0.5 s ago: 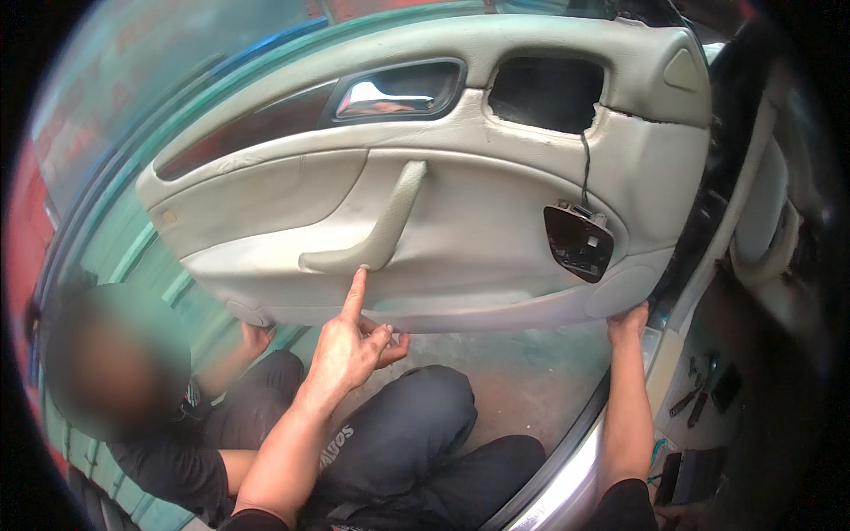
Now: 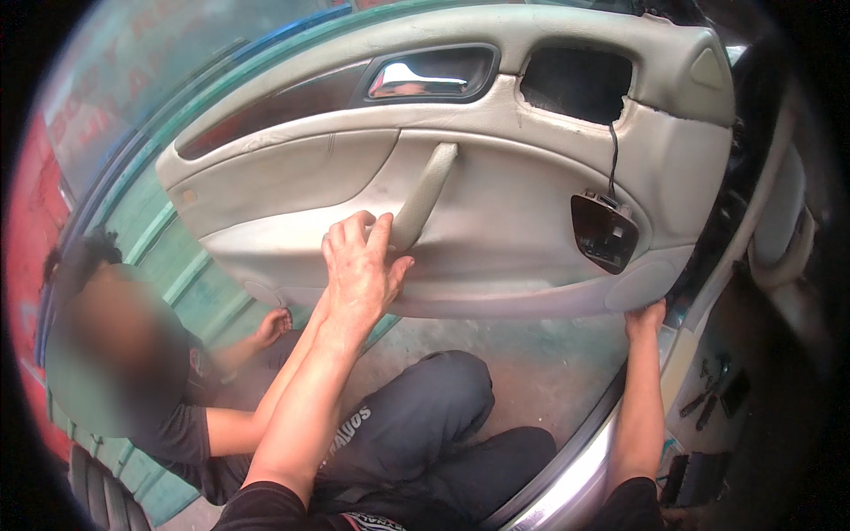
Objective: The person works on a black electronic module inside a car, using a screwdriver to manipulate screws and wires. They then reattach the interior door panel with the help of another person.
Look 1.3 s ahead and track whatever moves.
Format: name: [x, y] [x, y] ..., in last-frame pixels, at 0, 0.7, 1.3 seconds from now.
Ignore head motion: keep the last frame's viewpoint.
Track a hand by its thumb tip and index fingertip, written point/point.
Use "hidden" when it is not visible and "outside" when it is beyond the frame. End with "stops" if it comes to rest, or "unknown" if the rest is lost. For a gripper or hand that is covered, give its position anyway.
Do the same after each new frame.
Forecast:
beige interior car door panel: [458, 173] [468, 163] [502, 164]
left hand: [400, 260]/[385, 222] [378, 264]/[372, 251] [381, 249]/[372, 248]

